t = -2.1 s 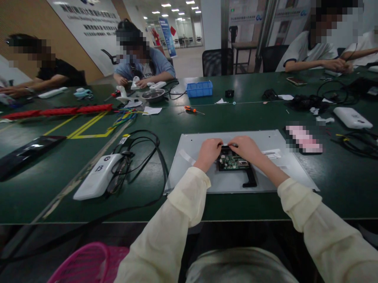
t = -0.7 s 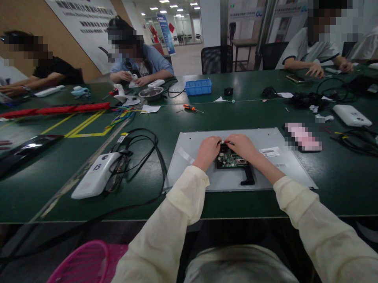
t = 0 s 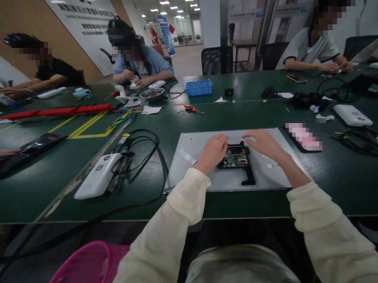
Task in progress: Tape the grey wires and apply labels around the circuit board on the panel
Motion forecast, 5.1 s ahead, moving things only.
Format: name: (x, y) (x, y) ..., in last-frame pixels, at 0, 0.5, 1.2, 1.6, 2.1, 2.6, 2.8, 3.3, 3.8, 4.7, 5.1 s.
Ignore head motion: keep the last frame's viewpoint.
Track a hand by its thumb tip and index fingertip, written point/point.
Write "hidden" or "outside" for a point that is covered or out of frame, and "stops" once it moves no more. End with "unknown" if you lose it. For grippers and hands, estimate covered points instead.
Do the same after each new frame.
small white label: (271, 154) (269, 154) (271, 154) (263, 153) (252, 157) (253, 157) (252, 155) (252, 160) stops
left hand: (227, 142)/(231, 140) (247, 164)/(251, 156) (247, 165)/(251, 156) (247, 165)/(250, 157) (247, 165)/(250, 157) (247, 165)/(250, 157) (247, 165)/(250, 156) (246, 167)/(253, 158) (246, 167)/(250, 161) (186, 150)/(186, 143) (184, 149)/(186, 147)
right hand: (246, 140)/(241, 139) (273, 154)/(267, 151) (279, 155)/(274, 152) (263, 156)/(263, 155) (253, 159)/(251, 156) (256, 158)/(250, 154) (255, 157)/(251, 156) (252, 160)/(250, 160) (252, 161)/(251, 160) (251, 156)/(250, 158) (252, 156)/(250, 158)

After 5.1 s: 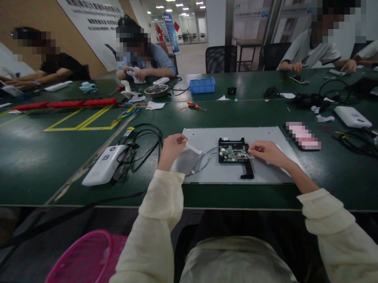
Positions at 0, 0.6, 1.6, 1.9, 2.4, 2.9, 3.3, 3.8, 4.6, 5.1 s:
long white tape strip: (194, 149) (203, 160) (204, 163) (205, 163) (204, 162) (204, 162) (202, 161) (208, 164) (197, 156) (194, 150)
left hand: (186, 143)/(188, 141) (196, 154)/(198, 148) (203, 165)/(199, 150) (205, 166)/(201, 154) (204, 165)/(201, 155) (197, 160)/(200, 153) (194, 158)/(196, 152) (210, 169)/(213, 162) (196, 153)/(198, 156) (200, 159)/(201, 161)
right hand: (251, 151)/(249, 154) (255, 146)/(252, 147) (210, 186)/(204, 171) (211, 184)/(206, 170) (212, 183)/(206, 171) (214, 182)/(208, 176) (215, 182)/(208, 177) (220, 175)/(213, 170) (244, 157)/(237, 152) (252, 157)/(249, 151)

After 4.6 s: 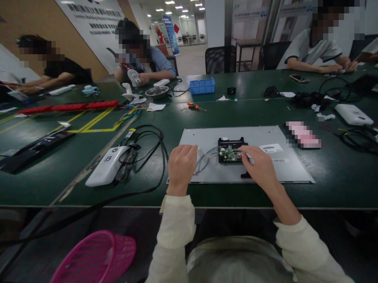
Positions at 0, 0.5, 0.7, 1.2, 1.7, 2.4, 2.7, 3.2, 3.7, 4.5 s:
small white label: (250, 157) (250, 155) (250, 155) (252, 155) (263, 149) (268, 161) stops
small white label: (224, 138) (224, 138) (224, 138) (224, 138) (224, 138) (226, 138) (226, 138) (241, 129) (251, 135) (249, 135)
left hand: (196, 153)/(198, 155) (201, 159)/(202, 161) (207, 160)/(209, 155) (229, 163)/(231, 149) (230, 162)/(232, 149) (228, 137)/(229, 126) (223, 138)/(225, 129) (223, 141)/(226, 134) (222, 141)/(225, 136) (220, 140)/(222, 139)
right hand: (244, 156)/(237, 151) (252, 156)/(249, 151) (253, 155)/(250, 152) (252, 156)/(248, 152) (266, 145)/(265, 145) (241, 139)/(236, 136) (229, 140)/(226, 140) (242, 130)/(238, 130) (255, 137)/(250, 134) (251, 134)/(250, 135)

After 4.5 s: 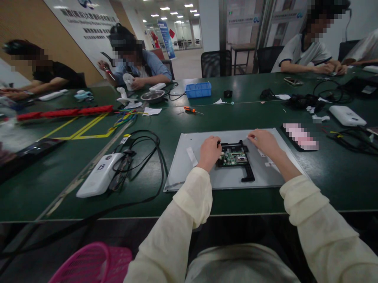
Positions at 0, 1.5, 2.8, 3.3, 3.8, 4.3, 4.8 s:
small white label: (248, 138) (248, 139) (247, 138) (245, 136) (225, 142) stops
left hand: (218, 144)/(221, 143) (199, 158)/(201, 152) (222, 147)/(221, 142) stops
right hand: (250, 138)/(248, 138) (249, 140)/(248, 139) (250, 138)/(248, 139) (246, 136)/(243, 136) (228, 141)/(226, 142) stops

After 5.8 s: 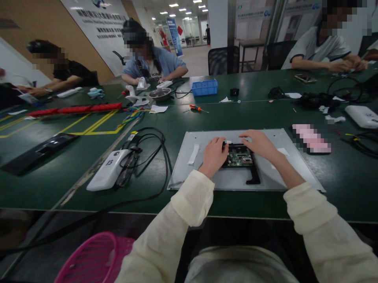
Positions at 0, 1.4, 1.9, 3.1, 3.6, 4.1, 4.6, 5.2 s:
long white tape strip: (194, 154) (194, 154) (194, 154) (194, 154) (193, 158) (195, 154) (207, 154) (208, 166)
small white label: hidden (264, 153) (255, 157) (257, 159) stops
left hand: (227, 145)/(227, 141) (246, 162)/(251, 157) (247, 162)/(251, 156) (245, 162)/(252, 156) (199, 144)/(202, 137) (195, 147)/(199, 145) (196, 143)/(196, 142) (200, 156)/(202, 154)
right hand: (243, 140)/(239, 138) (265, 152)/(263, 152) (257, 157)/(254, 154) (256, 150)/(255, 153) (256, 145)/(254, 147) (255, 146)/(252, 148) (256, 140)/(249, 138) (223, 177)/(213, 166)

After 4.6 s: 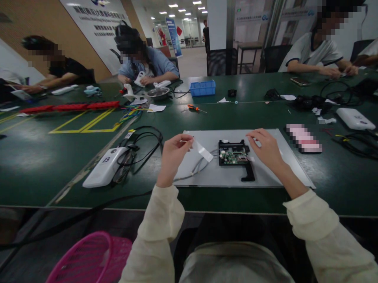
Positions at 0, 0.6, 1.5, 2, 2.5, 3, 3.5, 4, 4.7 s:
long white tape strip: (204, 152) (205, 164) (208, 165) (205, 163) (205, 164) (205, 164) (200, 159) (200, 156) (191, 150)
small white label: (251, 159) (251, 159) (251, 159) (251, 159) (251, 159) (251, 159) (252, 158) (252, 157) (257, 152)
left hand: (193, 141)/(193, 140) (197, 154)/(199, 152) (204, 164)/(206, 164) (205, 166)/(205, 165) (205, 167)/(204, 159) (207, 168)/(205, 160) (216, 172)/(214, 164) (207, 169)/(210, 166) (190, 160)/(194, 158)
right hand: (251, 139)/(244, 137) (219, 174)/(209, 164) (216, 187)/(209, 176) (215, 190)/(210, 180) (216, 188)/(211, 181) (220, 181)/(213, 178) (242, 149)/(236, 148) (257, 153)/(253, 151) (261, 151)/(260, 153)

